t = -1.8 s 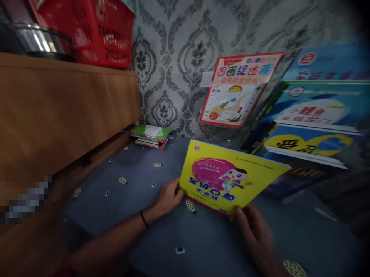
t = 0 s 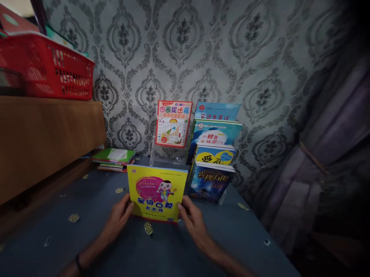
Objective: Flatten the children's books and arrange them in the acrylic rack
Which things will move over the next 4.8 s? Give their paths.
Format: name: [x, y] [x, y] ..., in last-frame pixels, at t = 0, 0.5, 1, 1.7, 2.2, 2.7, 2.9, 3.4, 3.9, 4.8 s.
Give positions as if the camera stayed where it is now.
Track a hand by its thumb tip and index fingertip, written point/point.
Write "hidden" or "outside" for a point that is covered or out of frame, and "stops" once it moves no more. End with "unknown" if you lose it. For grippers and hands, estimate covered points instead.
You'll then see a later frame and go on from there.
yellow math workbook: [156, 194] [158, 146] [173, 92] [175, 107] [176, 110] [176, 111] [175, 113] [174, 122] stops
left hand: [135, 201]/[135, 204] [137, 150]/[137, 152] [151, 98]/[149, 102] [157, 111]/[155, 114] [159, 113]/[157, 116] [160, 113]/[157, 115] [159, 115]/[158, 117] [158, 122]/[158, 124] stops
right hand: [176, 203]/[176, 208] [181, 153]/[183, 159] unknown

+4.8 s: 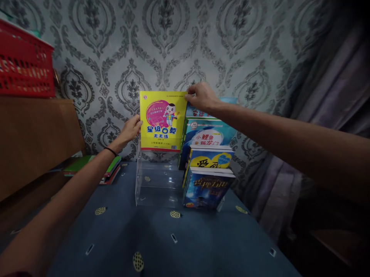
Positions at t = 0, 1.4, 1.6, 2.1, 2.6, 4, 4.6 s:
left hand: [143, 122]/[141, 125] [141, 120]/[141, 126] [141, 120]/[143, 126] [142, 120]/[141, 127] [141, 120]/[139, 127] [149, 154]/[150, 137] [144, 125]/[141, 124]

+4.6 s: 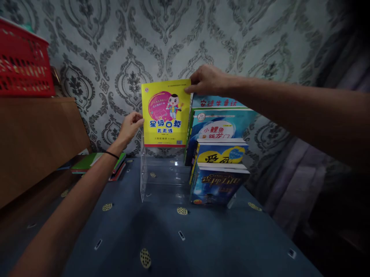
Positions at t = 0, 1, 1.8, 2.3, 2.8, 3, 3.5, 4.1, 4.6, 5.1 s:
yellow math workbook: [166, 115] [167, 115] [171, 114] [168, 114] [161, 108] [159, 107] [159, 102] [156, 111] [159, 117] [160, 117]
left hand: [146, 120]/[143, 119] [149, 125]/[145, 128] [149, 124]/[145, 128] [148, 122]/[146, 129] [145, 118]/[144, 126] [145, 119]/[143, 127] [144, 116]/[143, 124] [144, 121]/[142, 128] [145, 125]/[143, 129] [149, 126]/[147, 128]
right hand: [188, 91]/[189, 92] [188, 92]/[189, 92] [190, 92]/[190, 91] [191, 97]/[188, 92] [187, 99]/[185, 92] [184, 99]/[182, 92] [188, 93]/[185, 90] [185, 96]/[188, 93] [190, 91]/[190, 91] [184, 92]/[188, 91]

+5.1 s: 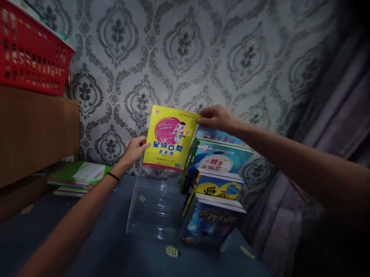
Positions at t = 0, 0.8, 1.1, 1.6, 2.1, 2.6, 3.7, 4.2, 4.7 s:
left hand: [153, 145]/[149, 146] [155, 141]/[156, 141] [156, 142]/[157, 141] [155, 143]/[157, 138] [154, 144]/[156, 139] [155, 143]/[158, 142] [130, 155]/[132, 156] [101, 218]/[103, 219] [94, 208]/[98, 207]
right hand: [192, 122]/[195, 122] [196, 117]/[199, 119] [196, 117]/[200, 117] [197, 121]/[201, 117] [195, 120]/[202, 118] [197, 117]/[199, 121] [189, 189]/[179, 186] outside outside

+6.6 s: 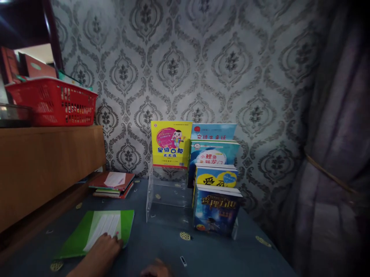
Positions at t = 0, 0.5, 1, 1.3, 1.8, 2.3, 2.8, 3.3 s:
green picture puzzle book: [101, 232] [114, 267] [120, 268] [121, 270] [122, 273] [128, 261] outside outside
left hand: [112, 249]/[118, 250] outside [111, 241]/[116, 231] [109, 241]/[116, 231] [111, 245]/[117, 235] [110, 245]/[118, 236] [115, 248]/[121, 237] [128, 272]/[137, 258]

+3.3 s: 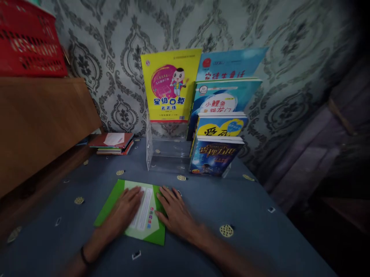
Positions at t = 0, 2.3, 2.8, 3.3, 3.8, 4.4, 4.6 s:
green picture puzzle book: [136, 209] [160, 215] [169, 230] stops
left hand: [138, 201]/[144, 192] [159, 173]/[152, 180] [155, 190]/[157, 188] [153, 194]/[157, 183] [154, 193]/[157, 184] [154, 193]/[158, 185] [154, 194]/[159, 186]
right hand: [155, 212]/[154, 195] [180, 187]/[177, 185] [182, 190]/[182, 186] [155, 196]/[148, 189] [156, 202]/[154, 189] [177, 206]/[177, 191] [173, 210]/[169, 197]

